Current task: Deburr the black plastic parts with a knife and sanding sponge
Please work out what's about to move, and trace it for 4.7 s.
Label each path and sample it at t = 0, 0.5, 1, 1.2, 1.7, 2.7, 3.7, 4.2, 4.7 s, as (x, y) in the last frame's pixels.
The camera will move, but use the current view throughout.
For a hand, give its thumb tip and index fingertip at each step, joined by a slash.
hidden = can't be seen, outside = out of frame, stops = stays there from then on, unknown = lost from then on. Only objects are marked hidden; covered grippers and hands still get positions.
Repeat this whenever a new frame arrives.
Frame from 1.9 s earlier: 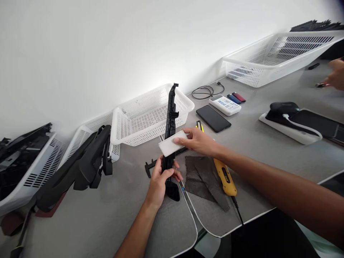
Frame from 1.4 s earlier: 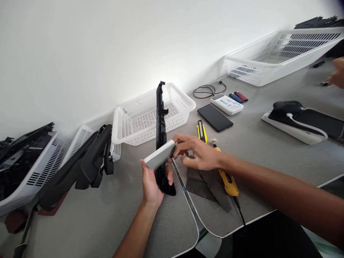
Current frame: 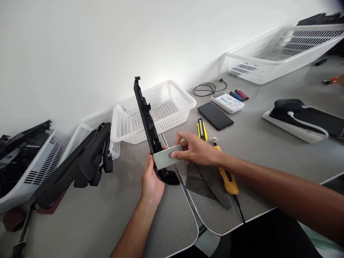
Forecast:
long black plastic part: (152, 135) (146, 136) (162, 140) (159, 143) (163, 148) (164, 139) (163, 153) (165, 161) (168, 168)
white and grey sanding sponge: (168, 157) (173, 150) (177, 147) (176, 147) (192, 131) (177, 147) (180, 139) (173, 146) (172, 150)
left hand: (152, 152)/(157, 146) (151, 151)/(155, 148) (168, 159)/(174, 158) (166, 158)/(177, 163) (178, 170)/(179, 159) (178, 161)/(180, 157) (176, 163)/(174, 160) (175, 164)/(174, 163) (170, 159)/(176, 162)
right hand: (171, 155)/(181, 146) (175, 148)/(184, 137) (179, 138)/(178, 135) (178, 142)/(177, 138) (182, 135)/(182, 132) (179, 140)/(181, 137) (178, 139)/(177, 137) (176, 140)/(175, 138) (173, 142)/(172, 138)

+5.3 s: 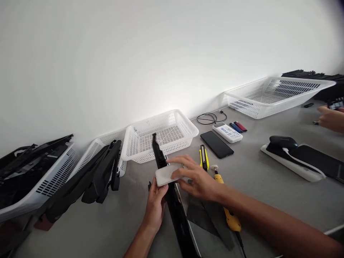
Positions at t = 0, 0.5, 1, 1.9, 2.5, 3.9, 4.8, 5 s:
long black plastic part: (171, 193) (175, 196) (177, 201) (178, 201) (167, 205) (167, 206) (162, 202) (168, 205)
white and grey sanding sponge: (170, 173) (171, 174) (169, 179) (183, 159) (176, 182) (170, 178) (181, 172) (177, 173)
left hand: (168, 182)/(167, 176) (171, 189)/(170, 180) (172, 192)/(172, 181) (178, 204)/(183, 203) (165, 193)/(175, 186) (153, 182)/(169, 179) (157, 180)/(160, 169) (160, 180)/(163, 170)
right hand: (180, 178)/(173, 180) (178, 184)/(167, 181) (173, 191)/(164, 178) (183, 174)/(168, 164) (181, 188)/(166, 182) (172, 198)/(161, 191) (187, 183)/(174, 184) (187, 182)/(171, 181)

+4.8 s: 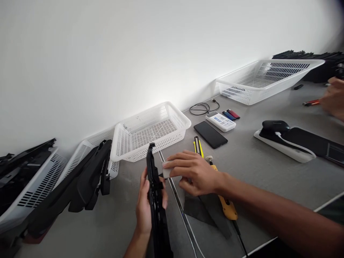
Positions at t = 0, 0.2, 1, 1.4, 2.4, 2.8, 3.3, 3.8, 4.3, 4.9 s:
long black plastic part: (156, 203) (163, 205) (152, 202) (162, 203) (163, 203) (162, 205) (161, 201) (161, 200) (165, 193) (163, 184)
white and grey sanding sponge: (174, 169) (170, 171) (180, 145) (188, 143) (170, 174) (165, 184) (175, 160) (173, 159) (171, 164) (176, 165)
left hand: (149, 180)/(152, 168) (152, 180)/(155, 169) (148, 181)/(155, 171) (157, 182)/(164, 170) (152, 178)/(168, 174) (147, 178)/(160, 166) (157, 179)/(163, 169) (157, 179)/(162, 171) (160, 181)/(168, 172) (158, 181)/(162, 165)
right hand: (181, 180)/(167, 183) (181, 179)/(164, 180) (182, 154)/(172, 156) (178, 146)/(176, 144) (170, 161)/(170, 163) (169, 168)/(169, 171) (174, 154)/(175, 156) (177, 149)/(177, 150) (170, 159)/(177, 167) (171, 160)/(180, 167)

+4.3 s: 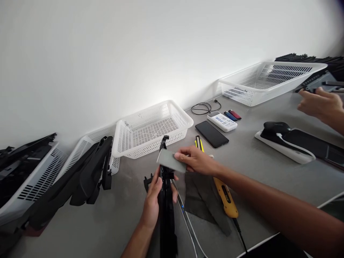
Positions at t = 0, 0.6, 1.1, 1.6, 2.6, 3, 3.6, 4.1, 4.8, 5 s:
long black plastic part: (166, 188) (165, 180) (169, 169) (161, 168) (157, 153) (155, 153) (151, 153) (147, 153) (144, 153) (140, 152)
white and grey sanding sponge: (173, 161) (177, 162) (177, 151) (175, 160) (172, 171) (171, 175) (174, 189) (178, 154) (173, 183) (172, 178)
left hand: (162, 176)/(169, 168) (160, 177)/(164, 162) (171, 179)/(175, 171) (157, 174)/(168, 174) (151, 172)/(161, 164) (155, 172)/(157, 161) (152, 170)/(151, 159) (148, 169)/(145, 156) (144, 169)/(142, 157) (140, 171)/(141, 158)
right hand: (172, 155)/(179, 164) (173, 157)/(182, 164) (177, 145)/(182, 154) (174, 151)/(180, 160) (168, 165)/(174, 170) (169, 167)/(175, 172) (170, 179)/(176, 180) (175, 160)/(180, 163) (183, 186)/(182, 185) (181, 188)/(171, 185)

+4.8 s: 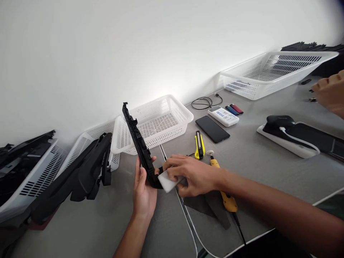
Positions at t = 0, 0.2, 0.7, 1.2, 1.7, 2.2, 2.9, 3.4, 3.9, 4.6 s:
long black plastic part: (142, 149) (138, 149) (138, 151) (147, 148) (154, 147) (153, 144) (156, 145) (161, 151) (159, 155) (161, 170)
white and grey sanding sponge: (171, 178) (171, 174) (167, 206) (169, 171) (174, 165) (170, 164) (170, 163) (178, 156) (175, 156) (175, 150)
left hand: (142, 166)/(140, 154) (138, 167)/(140, 154) (123, 172)/(139, 153) (138, 168)/(147, 155) (153, 167)/(152, 157) (156, 168)/(152, 157) (167, 175)/(158, 159) (167, 173)/(164, 163) (166, 174)/(166, 171) (164, 173)/(171, 173)
right hand: (182, 181)/(181, 181) (180, 184)/(170, 181) (172, 214)/(165, 213) (173, 182)/(162, 179) (179, 171)/(167, 171) (176, 168)/(164, 167) (175, 167)/(165, 166) (179, 163)/(169, 160) (178, 163)/(168, 159) (178, 156)/(167, 152)

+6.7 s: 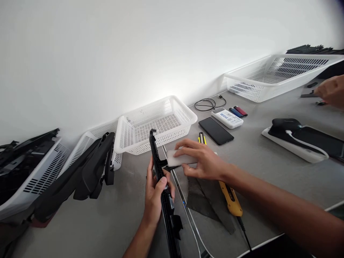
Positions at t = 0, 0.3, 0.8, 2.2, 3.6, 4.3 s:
long black plastic part: (164, 192) (168, 191) (173, 190) (169, 189) (166, 190) (170, 192)
white and grey sanding sponge: (181, 157) (182, 154) (184, 144) (186, 144) (180, 165) (177, 170)
left hand: (166, 176)/(154, 156) (170, 180)/(160, 159) (177, 188)/(172, 162) (173, 182)/(168, 160) (167, 179)/(161, 158) (171, 178)/(162, 160)
right hand: (184, 165)/(173, 161) (183, 162)/(173, 157) (186, 148)/(179, 141) (182, 139)/(190, 149) (174, 155)/(183, 163) (173, 159)/(181, 166)

